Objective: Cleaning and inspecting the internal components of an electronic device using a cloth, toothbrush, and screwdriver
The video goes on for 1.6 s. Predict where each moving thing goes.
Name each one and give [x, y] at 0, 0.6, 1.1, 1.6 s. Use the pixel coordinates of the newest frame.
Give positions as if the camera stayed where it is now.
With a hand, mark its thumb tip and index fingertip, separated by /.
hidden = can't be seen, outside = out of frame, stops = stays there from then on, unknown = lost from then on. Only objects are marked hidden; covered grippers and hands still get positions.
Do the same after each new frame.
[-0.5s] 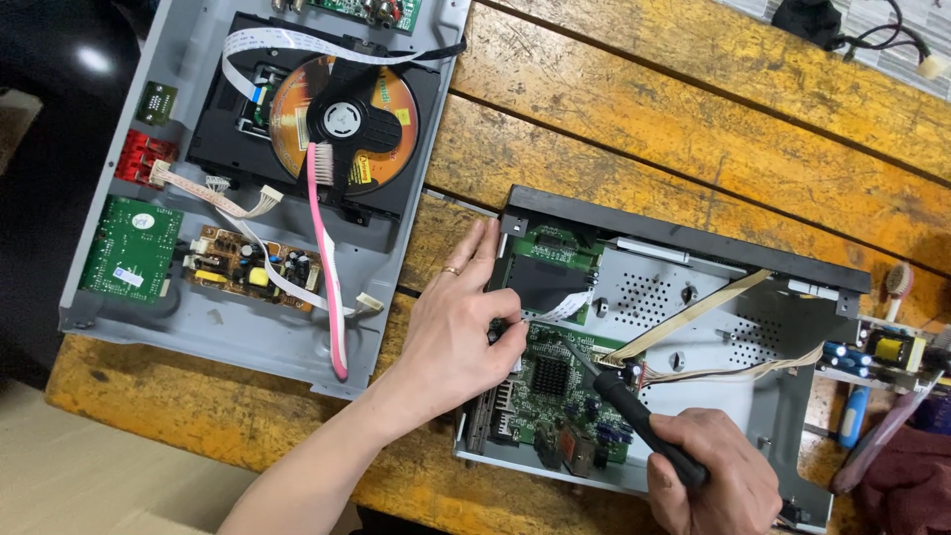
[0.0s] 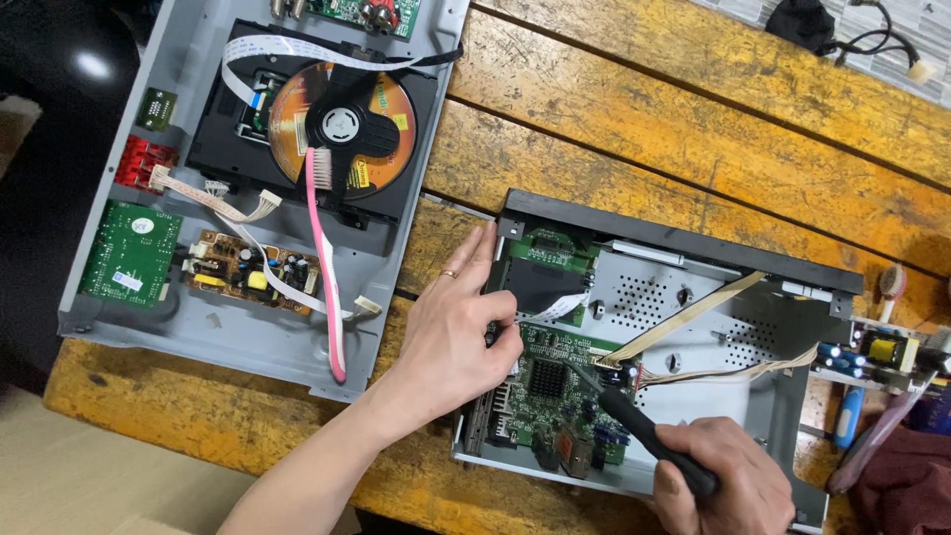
black-handled screwdriver: [639, 424] [656, 459] [723, 491] outside
right hand: [662, 458]/[663, 425] [688, 494]/[673, 464] outside/[764, 502] outside

